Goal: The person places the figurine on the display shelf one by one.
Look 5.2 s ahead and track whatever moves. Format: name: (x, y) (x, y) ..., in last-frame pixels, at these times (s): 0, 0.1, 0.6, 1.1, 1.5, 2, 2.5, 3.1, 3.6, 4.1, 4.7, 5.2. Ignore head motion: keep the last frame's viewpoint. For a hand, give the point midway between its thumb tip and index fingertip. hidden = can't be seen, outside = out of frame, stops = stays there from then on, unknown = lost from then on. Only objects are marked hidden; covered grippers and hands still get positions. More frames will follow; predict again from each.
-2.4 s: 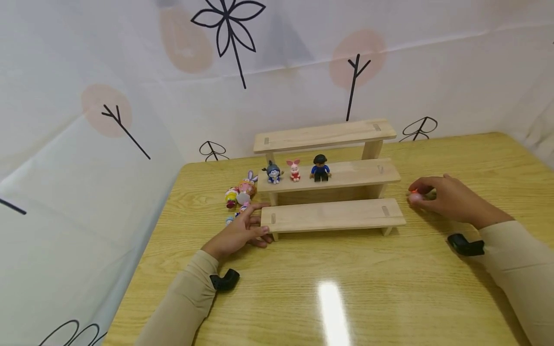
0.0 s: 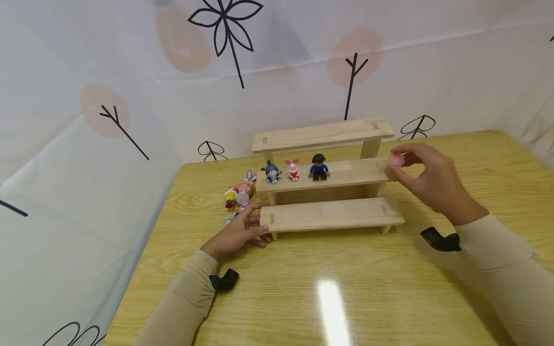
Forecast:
round pink chick figurine: (396, 161) (390, 160) (365, 162) (352, 165) (349, 167) stops
right hand: (401, 162) (395, 161) (369, 164) (356, 166) (355, 168) (356, 168) (355, 169) (355, 167) (356, 167) (355, 167) (363, 169) (395, 168)

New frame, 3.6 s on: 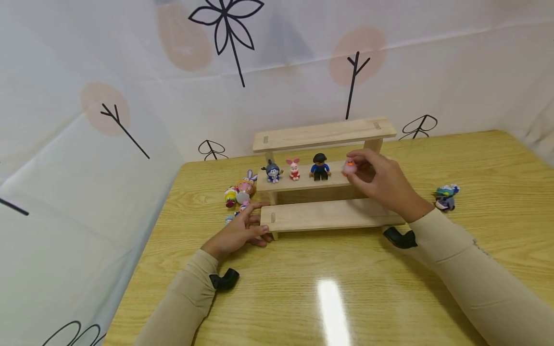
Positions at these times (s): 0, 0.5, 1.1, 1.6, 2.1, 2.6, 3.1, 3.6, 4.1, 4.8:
right hand: (357, 166) (356, 167) (364, 168) (397, 167) (443, 156) (458, 168) (455, 185) stops

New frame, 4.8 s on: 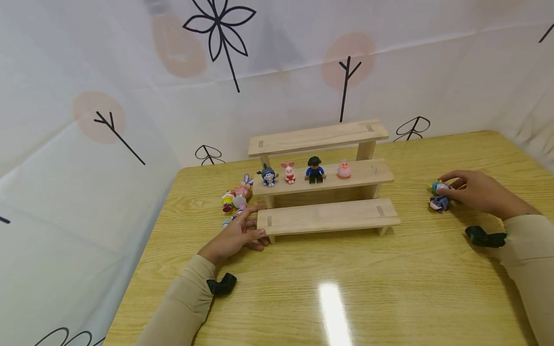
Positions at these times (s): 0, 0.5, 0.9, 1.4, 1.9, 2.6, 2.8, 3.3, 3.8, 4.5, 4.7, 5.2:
blue cat figurine with teal and yellow hat: (441, 188) (444, 178) (438, 166) (420, 157) (387, 154) (371, 163) stops
right hand: (448, 184) (451, 174) (445, 164) (429, 156) (399, 154) (381, 162) (380, 164) (377, 160) (377, 159) (387, 159) (398, 159) (420, 169)

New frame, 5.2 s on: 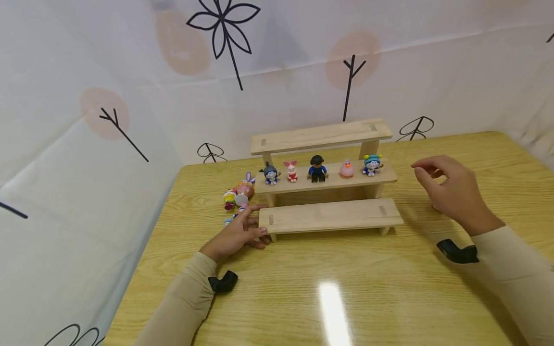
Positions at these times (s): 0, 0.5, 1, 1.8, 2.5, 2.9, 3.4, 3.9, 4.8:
gray-blue shark figurine: (445, 202) (445, 202) (441, 204) (433, 201) (425, 200) (419, 201) (414, 201) (406, 197) (388, 207)
right hand: (424, 169) (445, 174) (443, 197) (436, 203) (429, 202) (422, 204) (419, 205) (413, 199) (394, 209)

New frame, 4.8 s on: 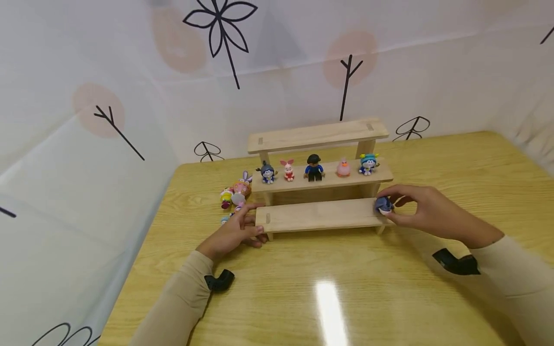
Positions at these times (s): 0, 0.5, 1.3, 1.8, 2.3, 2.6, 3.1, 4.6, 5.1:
pink bear figurine with yellow and white base: (226, 199) (226, 199) (226, 199) (226, 199) (226, 199) (226, 199) (227, 195) (222, 196) (218, 191)
left hand: (271, 215) (271, 215) (272, 214) (271, 214) (251, 197) (233, 183) (236, 187) (234, 194) (230, 188)
right hand: (390, 208) (386, 209) (402, 197) (394, 210) stops

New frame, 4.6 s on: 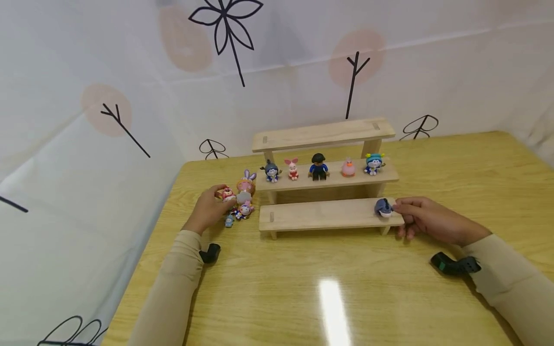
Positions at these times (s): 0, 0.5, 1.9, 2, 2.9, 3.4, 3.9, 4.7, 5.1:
pink bear figurine with yellow and white base: (226, 195) (222, 189) (269, 170) (281, 172) (343, 189) (355, 197) (359, 201) stops
left hand: (238, 192) (234, 187) (279, 167) (292, 170) (357, 187) (369, 197) (373, 200) stops

